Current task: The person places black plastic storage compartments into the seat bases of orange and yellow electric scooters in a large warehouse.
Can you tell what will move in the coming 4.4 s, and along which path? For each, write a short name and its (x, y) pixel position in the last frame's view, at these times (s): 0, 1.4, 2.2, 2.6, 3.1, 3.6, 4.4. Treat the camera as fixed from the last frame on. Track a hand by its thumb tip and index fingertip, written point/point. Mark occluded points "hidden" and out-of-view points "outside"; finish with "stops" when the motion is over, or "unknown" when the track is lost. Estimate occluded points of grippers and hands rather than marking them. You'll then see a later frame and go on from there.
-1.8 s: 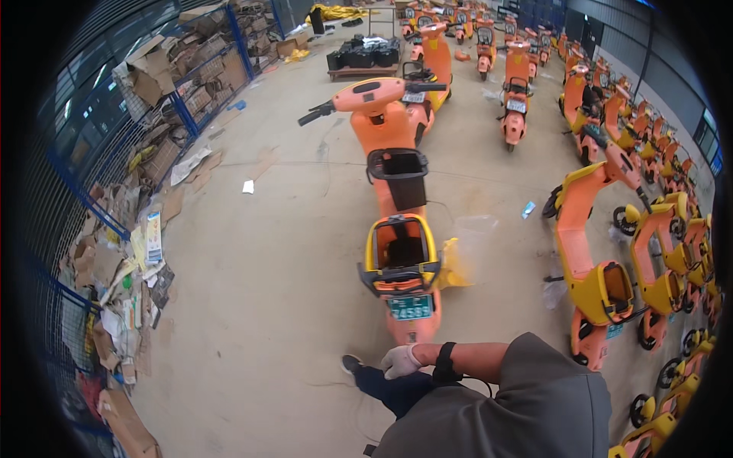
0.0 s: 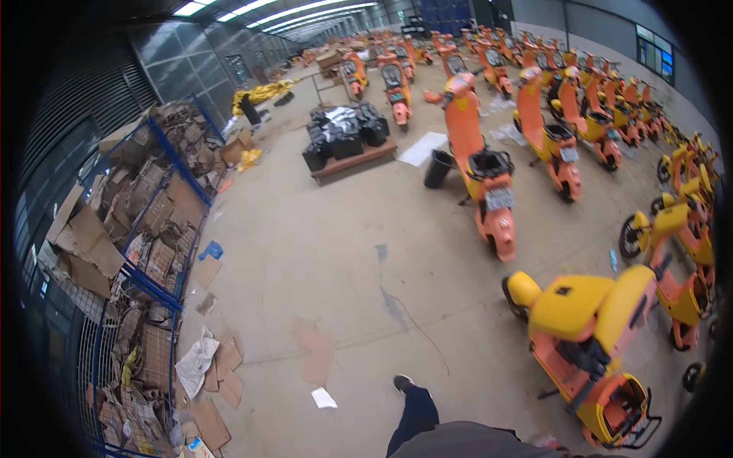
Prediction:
left hand: outside (278, 342)/(278, 347) (246, 253)/(246, 258) (245, 213)/(244, 217) (246, 179)/(245, 182) (253, 184)/(253, 189) (258, 153)/(259, 156)
right hand: (520, 444)/(524, 446) (344, 222)/(348, 225) (293, 161)/(296, 162) (305, 175)/(306, 176) (304, 159)/(308, 160) (276, 125)/(278, 126) (289, 111)/(292, 112)

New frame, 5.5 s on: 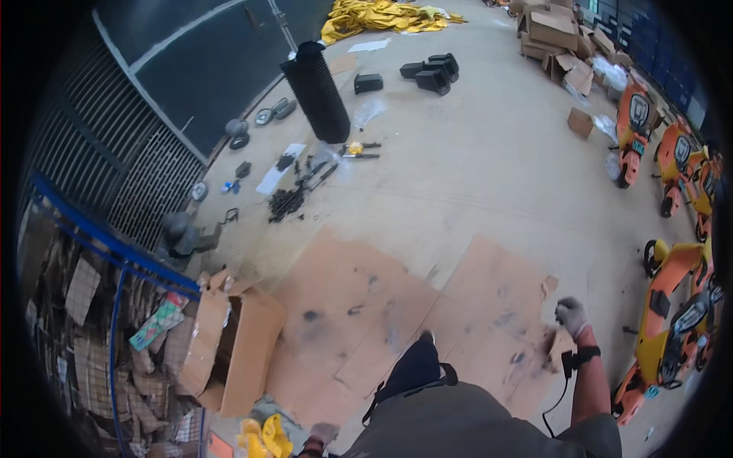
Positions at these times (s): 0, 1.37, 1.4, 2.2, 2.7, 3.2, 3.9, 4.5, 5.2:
black plastic storage compartment: (433, 81) (433, 81) (433, 81) (433, 81) (433, 81) (433, 81) (434, 83) (431, 96) (428, 96)
black plastic storage compartment: (442, 70) (442, 70) (442, 70) (442, 70) (442, 70) (442, 70) (441, 58) (429, 56) (429, 61)
left hand: (338, 435)/(335, 435) (389, 185)/(388, 189) (391, 172)/(390, 177) (414, 98)/(414, 102) (430, 72)/(430, 76) (434, 100)/(422, 103) (429, 90)/(429, 92) (429, 98)/(429, 103) (442, 96)/(440, 101)
right hand: (553, 312)/(552, 310) (512, 126)/(513, 130) (511, 135)/(512, 140) (481, 61)/(482, 63) (461, 56)/(458, 58) (452, 76)/(446, 76) (448, 51)/(448, 52) (436, 46)/(437, 47) (431, 56)/(431, 58)

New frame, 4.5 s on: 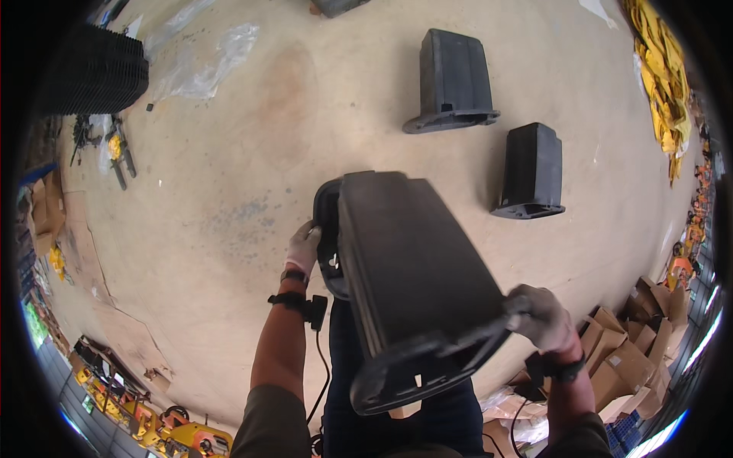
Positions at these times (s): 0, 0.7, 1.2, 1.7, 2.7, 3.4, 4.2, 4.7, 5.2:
black plastic storage compartment: (332, 229) (364, 199) (364, 200) (354, 209) (378, 213) (366, 197) (377, 210) (389, 219) (343, 220)
black plastic storage compartment: (418, 286) (376, 284) (366, 282) (361, 308) (377, 321) (373, 298) (324, 301) (353, 297) (352, 297)
black plastic storage compartment: (530, 172) (530, 172) (530, 172) (530, 172) (530, 172) (530, 172) (520, 173) (525, 184) (523, 199)
left hand: (317, 227)/(314, 222) (338, 259)/(335, 247) (335, 264)/(334, 251) (333, 308)/(336, 296) (331, 364)/(320, 357) (319, 321)/(313, 318) (276, 342)/(259, 334) (304, 308)/(295, 306) (321, 320)/(308, 297)
right hand: (505, 322)/(506, 313) (449, 276)/(450, 263) (451, 286)/(458, 278) (471, 275)/(466, 262) (438, 340)/(441, 325) (424, 297)/(435, 285) (533, 214)/(524, 214) (564, 224)/(561, 206) (652, 303)/(666, 260)

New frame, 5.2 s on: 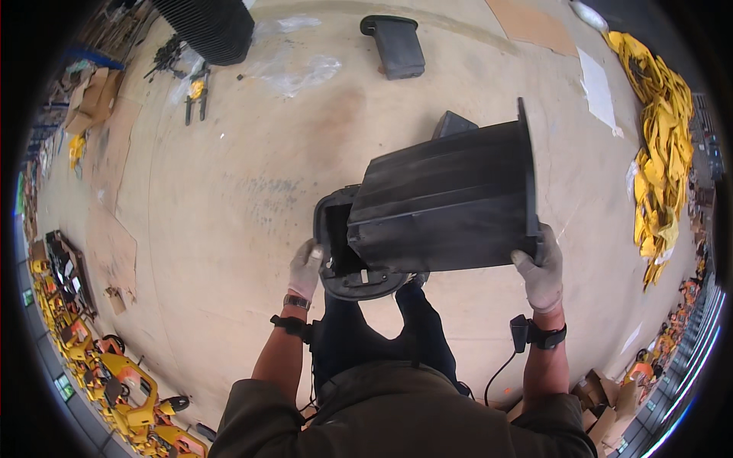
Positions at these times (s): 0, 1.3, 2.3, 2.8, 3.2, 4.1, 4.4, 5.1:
black plastic storage compartment: (355, 197) hidden (400, 242) (410, 237) (399, 220) (370, 208) (367, 209) (352, 215)
black plastic storage compartment: (341, 246) hidden (375, 248) (386, 251) (387, 248) (340, 240) (348, 252) (339, 260)
black plastic storage compartment: (449, 200) (375, 237) (347, 278) (382, 283) (362, 273) (356, 248) (361, 269) (329, 276)
black plastic storage compartment: (455, 124) (455, 124) (455, 124) (455, 124) (455, 124) (455, 124) (455, 124) (447, 106)
left hand: (319, 248)/(312, 240) (276, 224)/(270, 195) (270, 326)/(265, 304) (320, 331)/(326, 322) (339, 356)/(341, 351) (331, 362)/(341, 354) (344, 397)/(340, 382) (343, 388)/(338, 395)
right hand: (517, 253)/(523, 227) (388, 305)/(376, 294) (467, 265)/(466, 246) (519, 255)/(517, 241) (516, 204)/(510, 193) (507, 179)/(501, 171) (485, 185)/(480, 179) (459, 185)/(453, 182)

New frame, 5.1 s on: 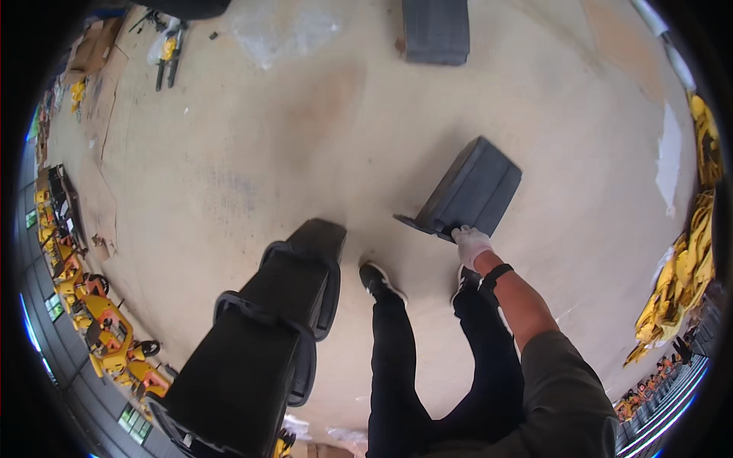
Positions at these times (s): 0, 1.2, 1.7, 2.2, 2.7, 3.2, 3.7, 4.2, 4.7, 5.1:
black plastic storage compartment: (309, 258) (307, 258) (303, 274) (298, 279) (274, 252) (251, 276) (216, 277) (158, 312) (133, 327) (106, 308)
black plastic storage compartment: (278, 315) (283, 321) (278, 340) (275, 341) (253, 320) (252, 345) (253, 338) (186, 350) (149, 349) (112, 321)
black plastic storage compartment: (229, 389) (260, 362) (242, 414) (238, 415) (228, 416) (249, 425) (290, 410) (232, 414) (181, 402) (118, 350)
black plastic storage compartment: (470, 192) (428, 55) (474, 79) (466, 79) (440, 93) outside outside (167, 10) hidden hidden
black plastic storage compartment: (435, 30) (435, 30) (415, 34) (412, 39) (401, 32) outside hidden hidden hidden hidden
left hand: outside/(244, 453) (277, 423)/(261, 432) (241, 452)/outside (248, 450)/(240, 457) (266, 415)/(257, 432) (264, 426)/(265, 430) (289, 410)/(295, 413) (215, 398)/(232, 405) (161, 379)/(176, 385) (111, 335)/(123, 342)
right hand: (464, 248)/(459, 239) (445, 14)/(445, 15) (452, 3)/outside (446, 8)/(445, 14) (428, 31)/(428, 34) outside unknown

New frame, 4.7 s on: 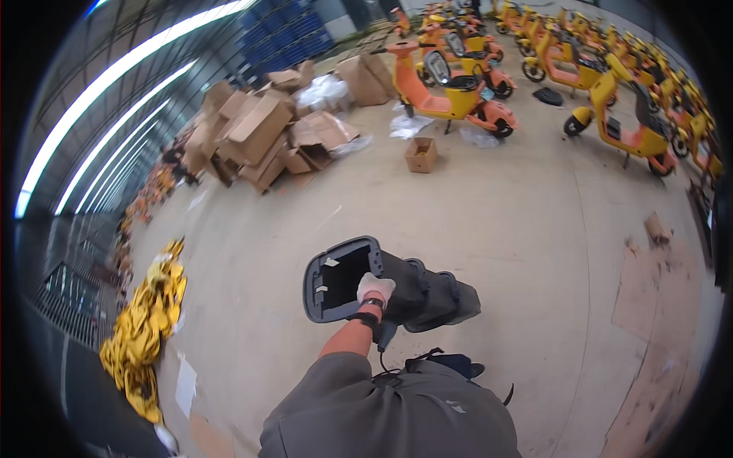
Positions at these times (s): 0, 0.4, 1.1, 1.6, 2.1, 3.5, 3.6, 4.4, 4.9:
black plastic storage compartment: (450, 300) (510, 293) (642, 297) (705, 286) hidden hidden hidden hidden hidden
black plastic storage compartment: (417, 295) (473, 303) (628, 280) (700, 265) hidden hidden hidden hidden hidden
black plastic storage compartment: (357, 283) (412, 315) (614, 251) (697, 234) hidden hidden hidden hidden hidden
black plastic storage compartment: hidden hidden (624, 451) (636, 440) hidden hidden hidden hidden hidden
left hand: (387, 286)/(376, 283) (445, 308)/(429, 307) (616, 254)/(606, 245) (700, 236)/(693, 223) unknown
right hand: outside (624, 435)/(631, 429) unknown

